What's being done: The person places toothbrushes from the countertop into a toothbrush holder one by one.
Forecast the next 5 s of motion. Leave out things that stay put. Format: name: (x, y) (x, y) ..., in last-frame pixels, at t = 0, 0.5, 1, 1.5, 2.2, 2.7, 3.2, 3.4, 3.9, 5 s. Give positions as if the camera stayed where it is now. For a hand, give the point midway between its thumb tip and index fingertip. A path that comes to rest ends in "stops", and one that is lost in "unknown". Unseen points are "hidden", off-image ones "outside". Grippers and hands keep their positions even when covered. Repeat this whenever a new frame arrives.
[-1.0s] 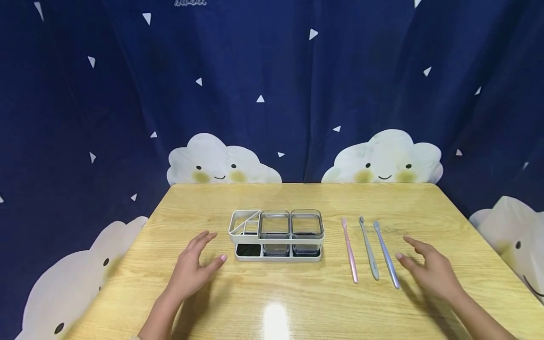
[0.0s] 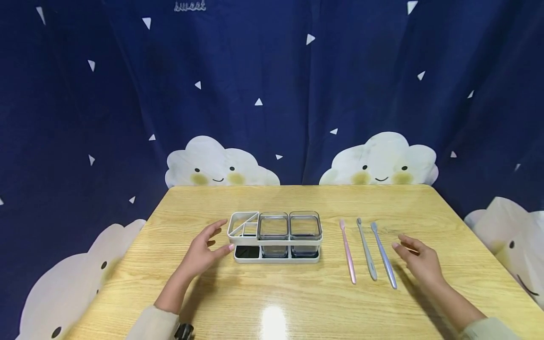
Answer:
blue toothbrush: (384, 256) (384, 256) (384, 256) (384, 256) (384, 256) (384, 255) (385, 256) (385, 255) (389, 254) (382, 244)
right hand: (399, 239) (393, 239) (389, 236) (386, 235) (383, 237) (380, 242) (379, 243) (379, 243) (384, 241) (380, 227)

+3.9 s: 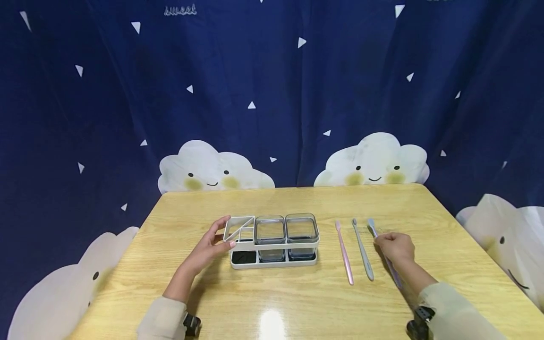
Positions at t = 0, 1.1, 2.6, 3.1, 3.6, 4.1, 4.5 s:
blue toothbrush: (385, 253) (378, 244) (354, 216) (346, 209) (334, 201) (311, 199) (295, 198)
right hand: (380, 241) (375, 227) (355, 210) (350, 203) (338, 195) (316, 193) (300, 192)

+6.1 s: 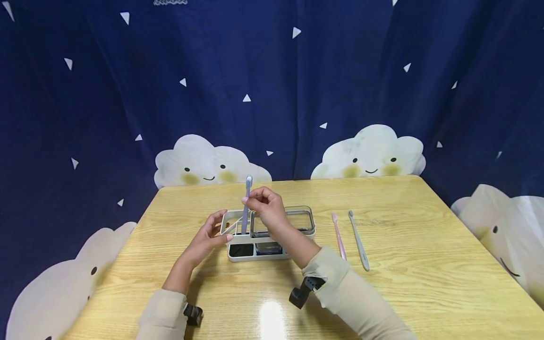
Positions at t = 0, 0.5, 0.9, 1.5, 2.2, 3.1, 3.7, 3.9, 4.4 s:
blue toothbrush: (246, 206) (246, 211) (247, 219) stops
right hand: (248, 199) (247, 206) (248, 211) (249, 215) (257, 210) (282, 209) (299, 207) (305, 206) (318, 207)

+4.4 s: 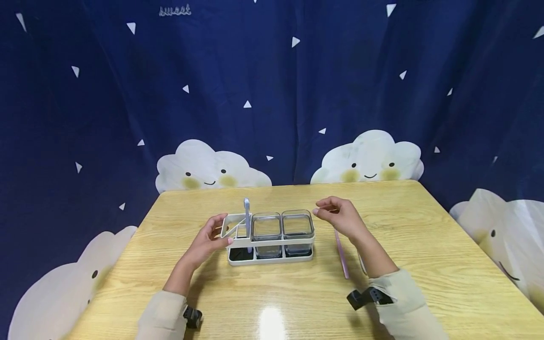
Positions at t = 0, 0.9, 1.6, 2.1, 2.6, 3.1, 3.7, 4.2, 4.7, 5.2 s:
right hand: (317, 209) (344, 211) (353, 217) (354, 221) (355, 224) (354, 227) (354, 231) (353, 232) (354, 234) (357, 228)

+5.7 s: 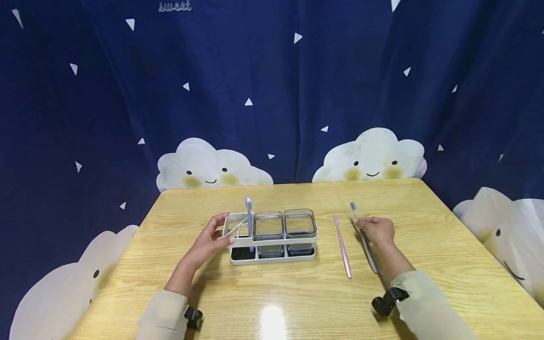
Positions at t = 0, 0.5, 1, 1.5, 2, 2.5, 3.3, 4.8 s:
grey-green toothbrush: (364, 237) (362, 232) (360, 225) (349, 214) (345, 209) (336, 202) (318, 197) (269, 195)
right hand: (360, 221) (358, 217) (358, 212) (354, 207) (348, 201) (339, 195) (320, 189) (271, 185)

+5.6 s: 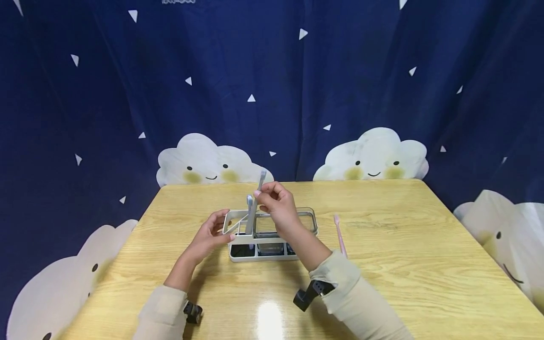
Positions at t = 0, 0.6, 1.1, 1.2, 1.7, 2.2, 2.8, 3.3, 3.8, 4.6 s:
grey-green toothbrush: (256, 200) (251, 215) (250, 225) stops
right hand: (260, 192) (254, 208) (253, 216) (253, 218) (252, 220) (259, 218) (273, 213) (288, 210) (306, 207) (324, 210)

